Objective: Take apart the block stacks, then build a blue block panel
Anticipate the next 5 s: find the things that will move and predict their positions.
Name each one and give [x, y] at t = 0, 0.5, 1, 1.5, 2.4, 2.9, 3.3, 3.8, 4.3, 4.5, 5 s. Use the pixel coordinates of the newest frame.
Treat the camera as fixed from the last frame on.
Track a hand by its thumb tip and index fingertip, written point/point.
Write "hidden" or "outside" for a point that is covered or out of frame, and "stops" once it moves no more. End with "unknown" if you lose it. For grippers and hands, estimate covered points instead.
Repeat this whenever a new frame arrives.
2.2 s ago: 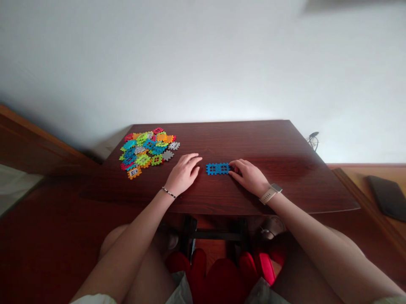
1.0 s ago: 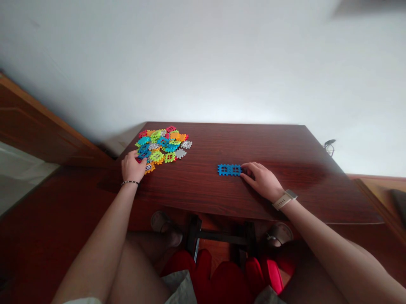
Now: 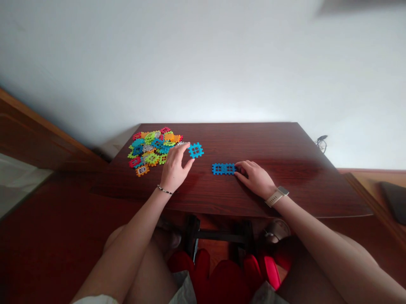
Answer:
blue square block tile: [196, 150] [220, 156] [232, 158] [233, 164] [231, 159] [230, 160] [233, 163] [242, 165] [247, 170] stops
left hand: [192, 158]/[192, 145] [213, 163]/[214, 149] [225, 167]/[227, 153] [223, 166]/[226, 155] [220, 163]/[221, 155] [219, 164]/[222, 155] [221, 168]/[226, 158] [226, 176]/[233, 169] [230, 178]/[236, 173] [231, 179]/[238, 177] [231, 179]/[238, 176]
right hand: [236, 172]/[235, 168] [237, 169]/[234, 162] [237, 158]/[236, 156] [238, 159]/[240, 156] [235, 167]/[236, 155] [235, 167]/[236, 156] [238, 168]/[239, 160] [247, 169]/[247, 162] [251, 173]/[252, 166] [251, 175]/[251, 169] [251, 176]/[251, 171]

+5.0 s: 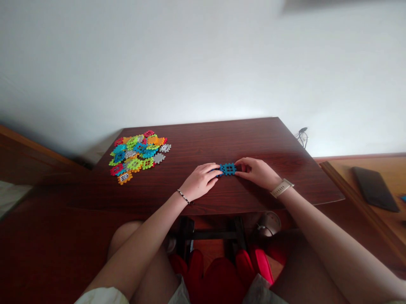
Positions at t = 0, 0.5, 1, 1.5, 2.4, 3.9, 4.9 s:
left hand: [216, 178]/[223, 175] [216, 178]/[224, 171] [214, 177]/[218, 164] [216, 177]/[218, 166] [215, 177]/[217, 166] [196, 178]/[198, 166] [193, 179]/[195, 169]

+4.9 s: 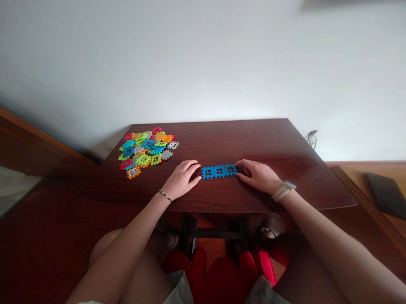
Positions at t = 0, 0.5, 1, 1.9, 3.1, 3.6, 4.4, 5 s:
blue square block tile: [128, 153] [128, 153] [128, 153] [128, 153] [134, 154] [137, 152] [177, 159] [191, 158]
left hand: [200, 176]/[202, 167] [199, 176]/[203, 167] [193, 164]/[194, 158] [159, 150]/[155, 147] [137, 157]/[134, 152] [142, 154]/[134, 148] [182, 165]/[178, 148] [195, 166]/[191, 149]

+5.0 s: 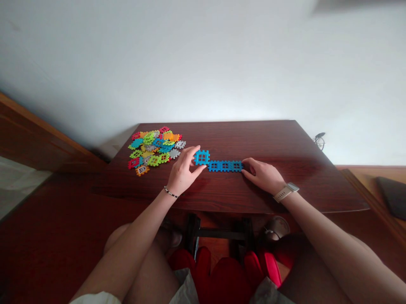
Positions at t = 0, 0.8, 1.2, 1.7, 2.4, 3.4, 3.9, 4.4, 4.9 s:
blue square block tile: [202, 157] [213, 171] [215, 177] [214, 178] stops
left hand: [203, 165]/[200, 148] [215, 179]/[216, 161] [217, 185]/[220, 168] [217, 185]/[217, 174] [214, 187]/[213, 162] unknown
right hand: [243, 171]/[243, 165] [243, 170]/[242, 164] [243, 170]/[242, 164] [243, 170]/[242, 164] [245, 165]/[242, 159] [227, 181]/[223, 166] [224, 183]/[222, 165] [220, 187]/[216, 162] [219, 186]/[215, 163]

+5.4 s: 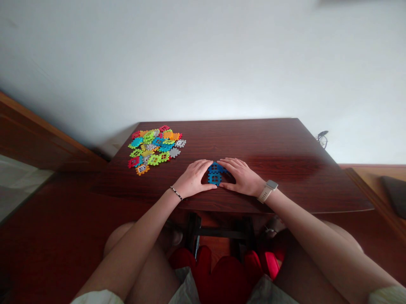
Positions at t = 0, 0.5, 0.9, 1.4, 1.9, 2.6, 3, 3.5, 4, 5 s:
left hand: [216, 187]/[215, 163] [216, 186]/[215, 163] [216, 187]/[215, 162] [216, 186]/[215, 163] [216, 185]/[216, 164] [210, 189]/[213, 171] [211, 188]/[215, 175] [211, 186]/[212, 166] [212, 186]/[207, 165] outside

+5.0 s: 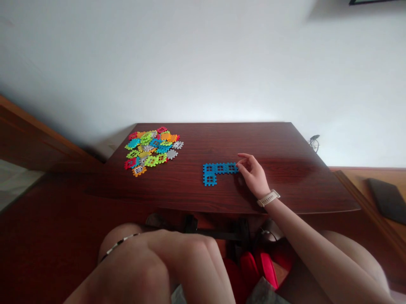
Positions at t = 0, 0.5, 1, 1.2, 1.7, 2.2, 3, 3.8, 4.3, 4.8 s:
blue square block tile: [162, 149] [162, 149] [162, 149] [162, 149] [162, 149] [163, 149] [166, 147] [165, 144] [205, 157] [221, 166]
right hand: [237, 164]/[238, 156] [237, 164]/[238, 156] [237, 164]/[238, 156] [237, 164]/[238, 156] [238, 164]/[238, 157] [238, 164]/[237, 158] [238, 163]/[238, 157] [237, 164]/[237, 158] [235, 166]/[233, 158] [228, 175]/[229, 159]

